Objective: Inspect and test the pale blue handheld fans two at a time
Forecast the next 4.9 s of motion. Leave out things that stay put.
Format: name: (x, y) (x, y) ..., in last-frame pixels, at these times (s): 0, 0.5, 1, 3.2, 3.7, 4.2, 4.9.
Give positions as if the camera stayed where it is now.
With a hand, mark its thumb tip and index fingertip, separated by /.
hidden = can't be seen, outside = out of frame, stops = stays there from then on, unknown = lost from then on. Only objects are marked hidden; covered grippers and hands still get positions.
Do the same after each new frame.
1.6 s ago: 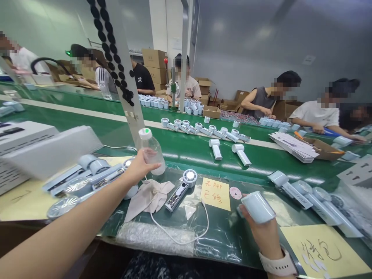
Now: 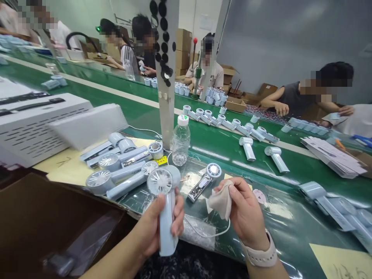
white wiping cloth: (220, 201) (220, 210) (214, 212) hidden hidden (192, 180) (192, 180)
white charging cable: (203, 236) (203, 236) (203, 236) (203, 236) (203, 236) (203, 236) (217, 233)
pale blue handheld fan: (166, 205) (198, 226) (193, 226) (317, 198) (322, 203) stops
pale blue handheld fan: (248, 147) (248, 147) (248, 147) (248, 147) (299, 131) (224, 181) (176, 202)
pale blue handheld fan: (277, 158) (277, 158) (277, 158) (277, 158) (311, 128) (243, 168) (198, 192)
left hand: (161, 194)/(181, 196) (191, 201)/(216, 242) (193, 201)/(199, 262) unknown
right hand: (229, 184)/(226, 187) (206, 212)/(213, 185) (206, 217)/(201, 183) (320, 190)/(324, 182) (265, 148)/(268, 147) (222, 202)/(223, 179) (219, 196)/(219, 191)

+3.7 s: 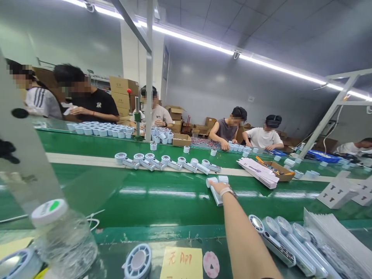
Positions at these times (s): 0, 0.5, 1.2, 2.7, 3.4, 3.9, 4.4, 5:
pale blue handheld fan: (214, 191) outside outside outside outside outside outside outside
pale blue handheld fan: (224, 184) (174, 247) outside outside outside outside outside outside
right hand: (215, 188)/(218, 185) outside outside unknown

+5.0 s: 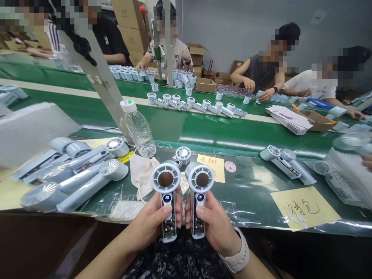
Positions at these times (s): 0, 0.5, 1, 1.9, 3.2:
pale blue handheld fan: (167, 199) (165, 199) (164, 198) (167, 201) (184, 204)
pale blue handheld fan: (200, 199) (200, 198) (198, 196) (204, 210) (207, 207)
left hand: (173, 206)/(179, 206) (171, 207)/(177, 199) (168, 194)/(169, 189) (163, 197)/(177, 204) (182, 206)/(185, 195)
right hand: (194, 205)/(190, 196) (196, 199)/(190, 197) (202, 191)/(191, 194) (208, 191)/(196, 204) (209, 189)/(200, 192)

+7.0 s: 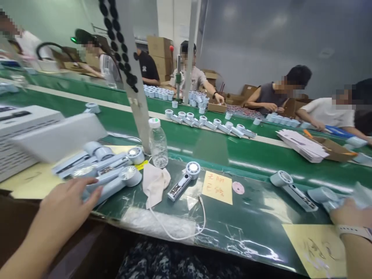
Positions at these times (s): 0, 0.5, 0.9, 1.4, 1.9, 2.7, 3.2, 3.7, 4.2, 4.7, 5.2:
white wiping cloth: (155, 184) (155, 184) (155, 184) (155, 184) (153, 194) (162, 225) (170, 232) (165, 207) (174, 194) stops
white charging cable: (179, 239) (179, 239) (179, 239) (179, 239) (179, 239) (179, 239) (179, 239) (179, 239) (179, 242) outside (123, 271)
pale blue handheld fan: (350, 201) (346, 211) hidden hidden hidden hidden hidden hidden hidden hidden hidden
pale blue handheld fan: (184, 181) (183, 180) (157, 194) (88, 217) (107, 224) (141, 237) (141, 240) (115, 232) (146, 203) (159, 190) (142, 187)
pale blue handheld fan: (115, 185) (116, 185) (128, 213) (62, 230) (84, 233) (121, 238) (118, 243) (90, 235) (124, 212) (139, 202) (126, 201)
left hand: (103, 190)/(99, 191) (118, 191)/(115, 185) (118, 199)/(141, 196) (45, 214)/(78, 219) unknown
right hand: (319, 193)/(325, 187) (168, 199)/(174, 182) (152, 225)/(146, 207) (167, 179)/(164, 177) (155, 189)/(150, 192) (155, 213)/(154, 182) (169, 222)/(155, 181) (164, 197)/(160, 170) (204, 210)/(207, 213) (168, 251)/(169, 251) (150, 234)/(147, 251)

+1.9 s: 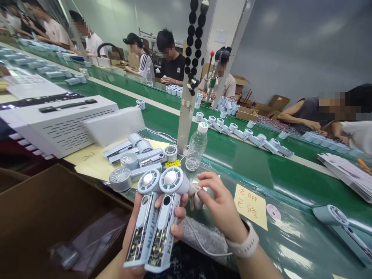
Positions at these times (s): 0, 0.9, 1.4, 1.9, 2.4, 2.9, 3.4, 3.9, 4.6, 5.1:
white wiping cloth: (196, 194) (219, 233) (226, 242) (209, 211) (213, 198) (213, 198) (213, 198) (213, 198) (213, 198) (198, 196)
white charging cable: (209, 253) (209, 253) (209, 253) (209, 253) (215, 250) outside (191, 272) (199, 275) outside (216, 248)
pale blue handheld fan: (163, 215) (195, 238) (199, 242) (174, 226) (202, 204) (220, 195) (205, 189) (209, 196) (217, 204) (195, 199)
pale blue handheld fan: (143, 217) (175, 232) (175, 237) (152, 222) (184, 210) (204, 205) (189, 200) (191, 210) (199, 215) (179, 207)
right hand: (198, 189)/(193, 192) (210, 217)/(208, 184) (220, 229)/(207, 184) (206, 200)/(205, 172) (235, 222)/(239, 225) (220, 261)/(208, 257) (201, 237)/(191, 251) (212, 231)/(204, 249) (214, 249)/(213, 264) (205, 183)/(200, 184)

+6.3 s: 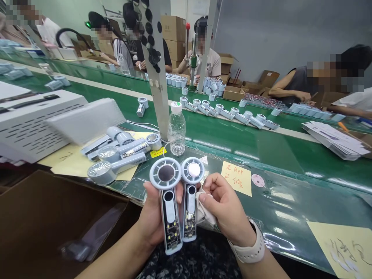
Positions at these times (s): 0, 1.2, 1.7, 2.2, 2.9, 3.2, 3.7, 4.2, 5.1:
white wiping cloth: (206, 209) (202, 215) (198, 229) (201, 209) (197, 250) (181, 210) (195, 234) (198, 207) (194, 153)
pale blue handheld fan: (191, 198) (191, 198) (183, 193) (183, 195) (188, 191) (201, 188) (203, 189) (209, 194) (219, 195)
pale blue handheld fan: (169, 203) (170, 210) (155, 203) (157, 200) (165, 195) (182, 209) (183, 215) (188, 222) (168, 176)
left hand: (147, 181)/(181, 204) (146, 208)/(183, 217) (128, 191)/(171, 205) (139, 178)/(169, 199) (145, 175)/(176, 195) (167, 188)/(196, 195) (171, 197)/(198, 206) (177, 203)/(206, 201) (180, 175)/(187, 166)
right hand: (196, 195)/(205, 189) (190, 202)/(199, 191) (190, 227)/(195, 204) (197, 204)/(203, 203) (194, 246)/(185, 253) (187, 213)/(178, 213) (196, 210)/(194, 214) (200, 211)/(192, 217) (221, 232)/(213, 191)

